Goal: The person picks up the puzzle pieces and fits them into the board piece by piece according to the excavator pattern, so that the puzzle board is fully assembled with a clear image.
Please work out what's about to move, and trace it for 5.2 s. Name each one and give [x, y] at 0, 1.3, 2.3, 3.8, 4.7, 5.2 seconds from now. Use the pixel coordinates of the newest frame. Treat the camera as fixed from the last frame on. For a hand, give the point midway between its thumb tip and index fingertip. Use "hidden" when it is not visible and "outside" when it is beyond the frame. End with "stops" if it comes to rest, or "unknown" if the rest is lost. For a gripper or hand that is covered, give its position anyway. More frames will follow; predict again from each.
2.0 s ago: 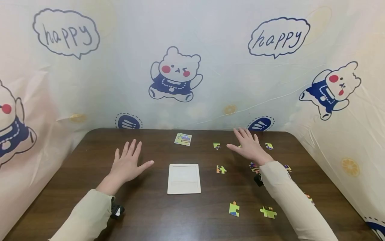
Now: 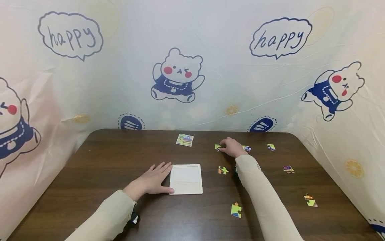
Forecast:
green corner puzzle piece with excavator arm: [218, 147] [188, 157] [176, 171] stops
right hand: [214, 148] [185, 157] [174, 171] [210, 141] [242, 147] [242, 150]

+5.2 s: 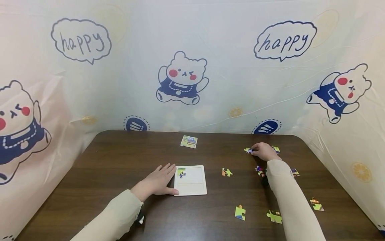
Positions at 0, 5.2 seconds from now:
green and blue puzzle piece with cab window: [249, 151] [190, 171]
right hand: [246, 152] [264, 146]

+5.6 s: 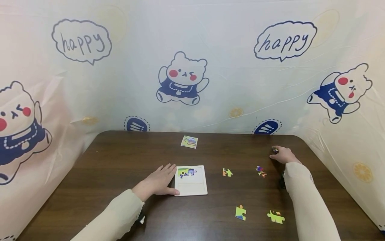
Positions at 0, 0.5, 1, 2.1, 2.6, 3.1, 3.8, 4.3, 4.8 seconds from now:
green corner puzzle piece with blue patch: [276, 151] [273, 152] [272, 153] [268, 154] [245, 144] [212, 155] [200, 170] stops
right hand: [267, 153] [267, 154] [269, 155] [265, 155] [241, 145] [208, 155] [193, 173] stops

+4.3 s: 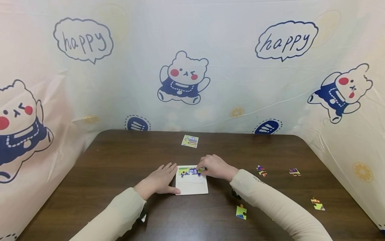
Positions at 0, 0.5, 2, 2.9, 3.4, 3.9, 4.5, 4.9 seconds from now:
green edge puzzle piece with orange patch: hidden hidden [228, 172] [205, 170] [187, 179] [183, 179] stops
right hand: [193, 173] [193, 173] [225, 174] [201, 172] [184, 180] [181, 180] [178, 181] [178, 182]

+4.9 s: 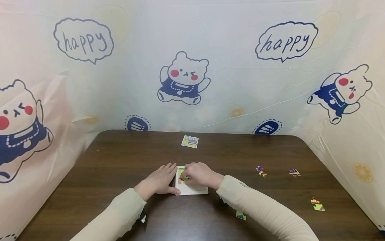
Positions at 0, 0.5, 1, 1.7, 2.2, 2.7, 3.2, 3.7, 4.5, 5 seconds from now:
purple and red multicolored puzzle piece: [261, 171] [261, 171] [261, 171] [262, 171] [262, 171] [259, 171] [243, 167] [219, 170] [193, 178] [191, 178]
right hand: [178, 182] [197, 167] [236, 162] [257, 172] [259, 174] [256, 173] [240, 169] [216, 171] [189, 180] [187, 180]

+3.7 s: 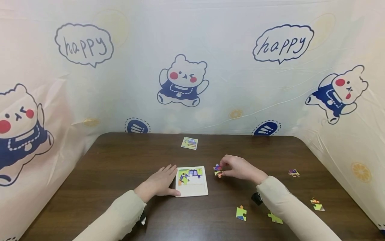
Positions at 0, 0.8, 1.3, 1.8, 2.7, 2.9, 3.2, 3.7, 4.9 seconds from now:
purple and red multicolored puzzle piece: [218, 171] [192, 179] stops
right hand: [216, 172] [189, 181] [187, 181] [185, 183] [195, 174] [214, 164] [237, 159] [274, 161] [293, 176]

